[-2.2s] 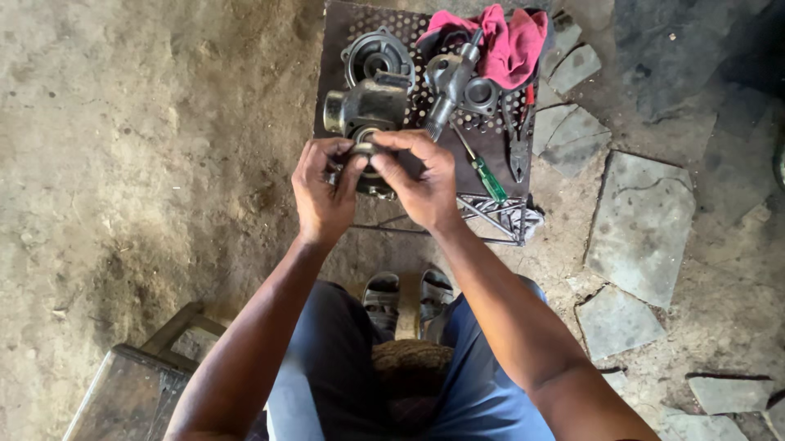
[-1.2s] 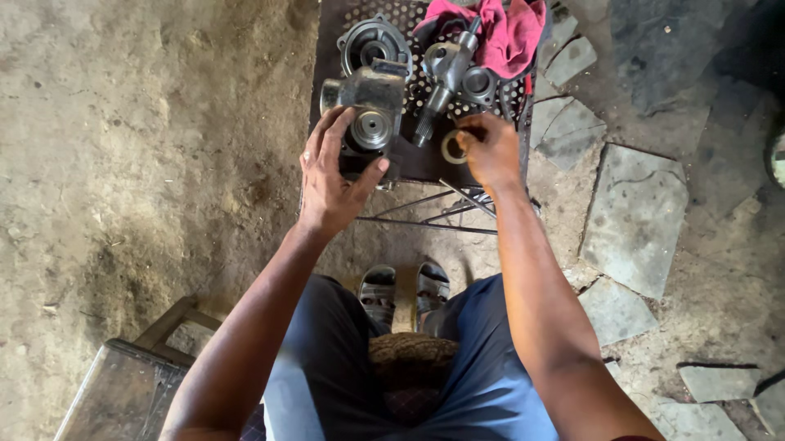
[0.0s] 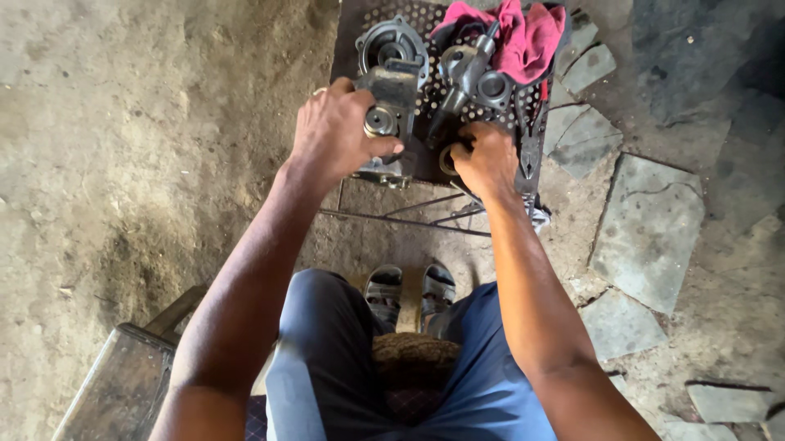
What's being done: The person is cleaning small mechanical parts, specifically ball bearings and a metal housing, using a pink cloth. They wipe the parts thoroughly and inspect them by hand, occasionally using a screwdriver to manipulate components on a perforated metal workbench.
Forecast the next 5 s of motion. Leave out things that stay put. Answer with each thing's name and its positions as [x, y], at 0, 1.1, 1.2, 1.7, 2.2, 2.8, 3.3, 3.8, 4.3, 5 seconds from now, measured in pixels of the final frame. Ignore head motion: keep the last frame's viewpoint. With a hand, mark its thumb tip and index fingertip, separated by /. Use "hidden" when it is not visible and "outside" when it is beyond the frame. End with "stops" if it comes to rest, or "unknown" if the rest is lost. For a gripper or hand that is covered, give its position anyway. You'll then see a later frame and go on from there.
cast metal gearbox housing: [386, 104] [386, 104] [386, 104] [386, 104] [397, 110] [391, 118] [393, 114] [388, 111] [388, 115] [393, 121]
steel worm gear shaft: [379, 121] [380, 97] [382, 88] [418, 126] [483, 100] [473, 105] [508, 104] [493, 124] [486, 130] [495, 139]
left hand: [395, 152]/[367, 111] [393, 111]/[361, 79] [415, 115]/[360, 65] [431, 102]/[410, 88] [422, 151]/[359, 72] [396, 167]/[345, 95] [395, 156]/[351, 95] [394, 153]/[345, 93] [393, 155]/[348, 95] [404, 164]/[353, 97]
right hand: [456, 147]/[463, 130] [435, 138]/[439, 126] [435, 135]/[438, 124] [443, 168]/[414, 121] [456, 124]/[470, 110] [459, 132]/[478, 114] [494, 132]/[513, 119] [485, 146]/[504, 133] [478, 152]/[503, 132] [443, 160]/[441, 136]

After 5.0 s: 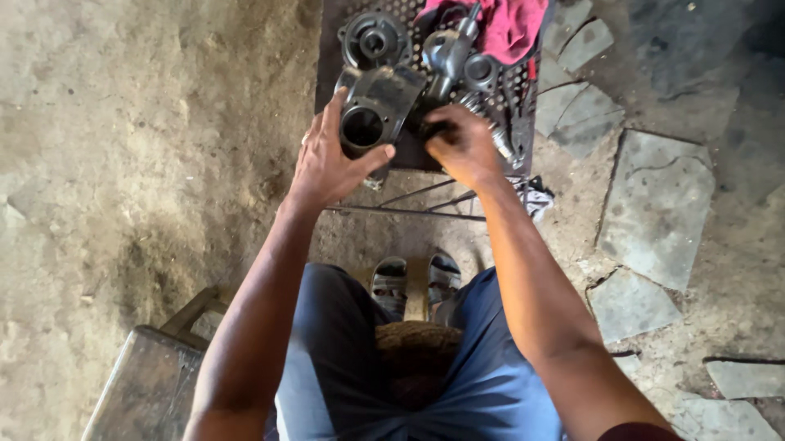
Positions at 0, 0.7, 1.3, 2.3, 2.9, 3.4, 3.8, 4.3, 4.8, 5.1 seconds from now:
cast metal gearbox housing: [374, 110] [377, 107] [378, 109] [375, 103] [373, 106] [373, 102] [368, 95] stops
steel worm gear shaft: [493, 130] [493, 130] [493, 130] [493, 130] [493, 130] [493, 130] [493, 130] [480, 105] [477, 103] [434, 30]
caged ball bearing ring: hidden hidden hidden [452, 89] [483, 92] [509, 82] [397, 167] [364, 152] [357, 157] [357, 159]
left hand: [391, 152]/[336, 88] [387, 183]/[328, 107] [387, 183]/[331, 107] [378, 179]/[324, 107] [376, 174]/[325, 103] [376, 168]/[339, 109] [400, 183]/[374, 148] [356, 144]/[348, 130] [350, 148]/[348, 132] [351, 150]/[349, 132]
right hand: [434, 145]/[431, 121] [398, 176]/[394, 158] [402, 165]/[390, 142] [468, 92]/[459, 92] [514, 70]/[487, 90] [524, 66]/[516, 62] [395, 170]/[391, 152] [481, 115]/[502, 90] [480, 123]/[495, 98] [451, 59]/[458, 19]

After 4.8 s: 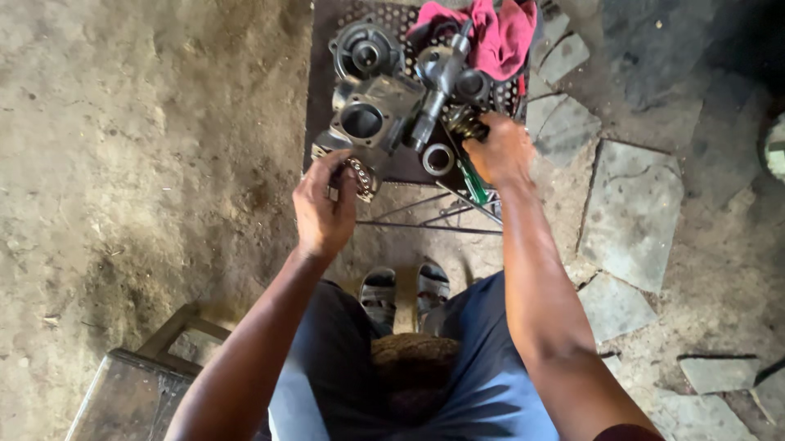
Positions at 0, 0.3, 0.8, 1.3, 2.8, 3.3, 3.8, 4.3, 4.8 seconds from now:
plain steel bearing race ring: [438, 159] [438, 159] [438, 159] [438, 159] [438, 151] [416, 172] [423, 175] stops
steel worm gear shaft: [466, 124] [432, 56] [357, 56] [370, 61] [375, 54] stops
caged ball bearing ring: [355, 178] [356, 179] [355, 178] [357, 181] [364, 170] stops
left hand: [348, 169]/[346, 153] [349, 171]/[348, 153] [351, 170]/[350, 152] [351, 171]/[352, 155] [359, 161]/[355, 146] stops
right hand: [468, 143]/[482, 119] [444, 83]/[451, 45] [382, 58]/[367, 36] [398, 43]/[393, 14] [439, 145]/[450, 124] [415, 177]/[415, 159] [421, 183]/[422, 165] [427, 185]/[426, 165] [425, 186]/[431, 159]

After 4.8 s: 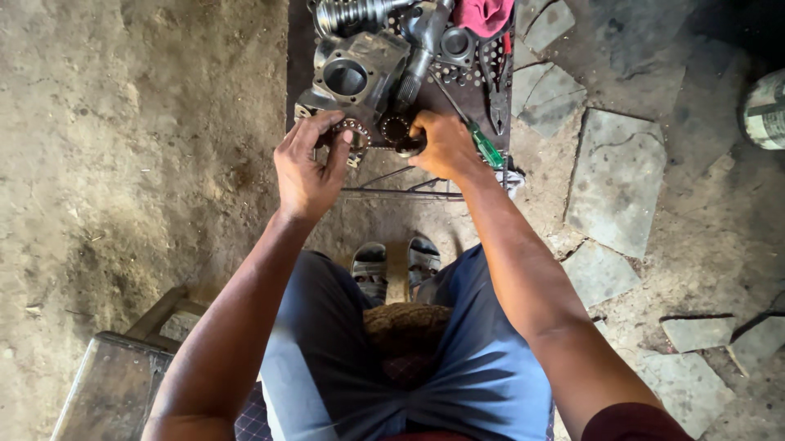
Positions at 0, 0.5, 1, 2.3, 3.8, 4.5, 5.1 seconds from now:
plain steel bearing race ring: [410, 147] [404, 145] [404, 136] [397, 138] stops
green-handled screwdriver: [477, 134] [477, 134] [477, 134] [477, 134] [510, 137] [472, 121] [472, 121]
right hand: [409, 161]/[415, 132] [398, 175]/[396, 130] [398, 169]/[412, 135] [398, 147]/[408, 129] [507, 93]/[509, 77] [469, 85]/[486, 61] [447, 79]/[462, 33]

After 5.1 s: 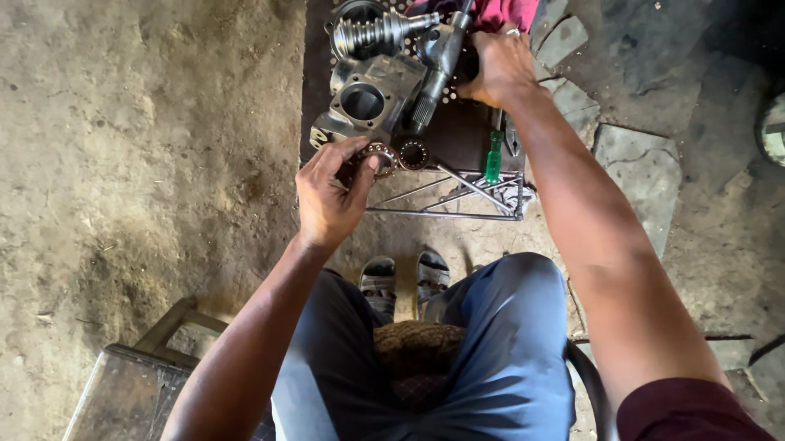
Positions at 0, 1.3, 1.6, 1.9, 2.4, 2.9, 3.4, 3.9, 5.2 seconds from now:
caged ball bearing ring: [378, 160] [375, 163] [383, 155] [393, 151] [396, 155] [391, 151] [394, 154] [386, 157] [464, 323]
square metal flange cover: [466, 66] [449, 134] stops
pink cloth: [503, 13] [503, 13] [503, 13] [503, 13] [503, 13] [503, 13] [502, 14] outside [554, 351]
left hand: [373, 158]/[361, 141] [371, 161]/[361, 144] [379, 162]/[371, 138] [385, 167]/[386, 150] [379, 164]/[388, 141] [404, 183]/[377, 119] [409, 177]/[381, 124] [408, 182]/[373, 124] [463, 349]/[483, 309]
right hand: [462, 95]/[479, 50] [494, 112]/[495, 103] [491, 116]/[491, 107] [474, 110]/[475, 101] [425, 157]/[420, 142] [417, 156]/[411, 145] outside [626, 2]/[642, 2] [538, 289]/[493, 281]

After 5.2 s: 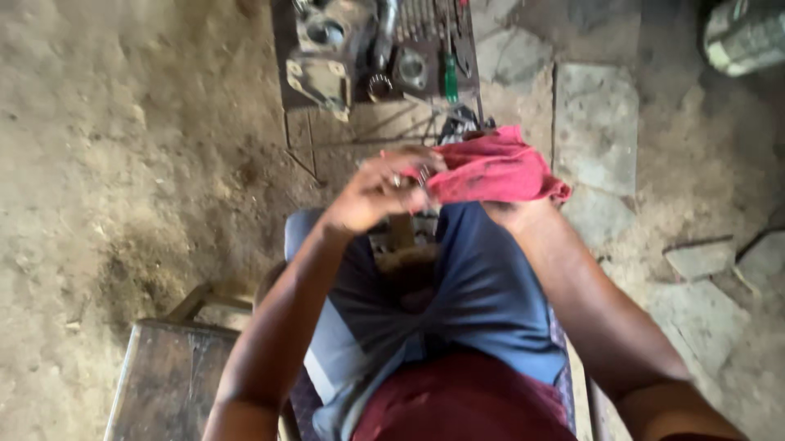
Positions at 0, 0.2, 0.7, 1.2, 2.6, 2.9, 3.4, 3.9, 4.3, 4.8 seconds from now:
caged ball bearing ring: [423, 179] [421, 186] [375, 155] [371, 129] [404, 117] [406, 121] [403, 122] [405, 109] stops
pink cloth: [493, 169] [475, 150] [467, 144] [424, 208] [412, 100] [408, 109] [408, 121] [414, 120] stops
left hand: [426, 198]/[438, 167] [438, 210]/[441, 168] [374, 175]/[389, 140] [360, 131]/[369, 104] [405, 128]/[404, 108] [405, 134]/[406, 114] [402, 139]/[404, 116] [406, 123]/[396, 104] [411, 125]/[406, 104] [408, 124]/[402, 99]
right hand: [480, 141]/[445, 148] [461, 119]/[428, 122] [418, 170]/[430, 170] [421, 226]/[427, 225] [421, 121]/[427, 100] [423, 129]/[422, 106] [421, 130]/[415, 115] [419, 122]/[414, 110] [419, 119]/[414, 116] [418, 118]/[413, 118]

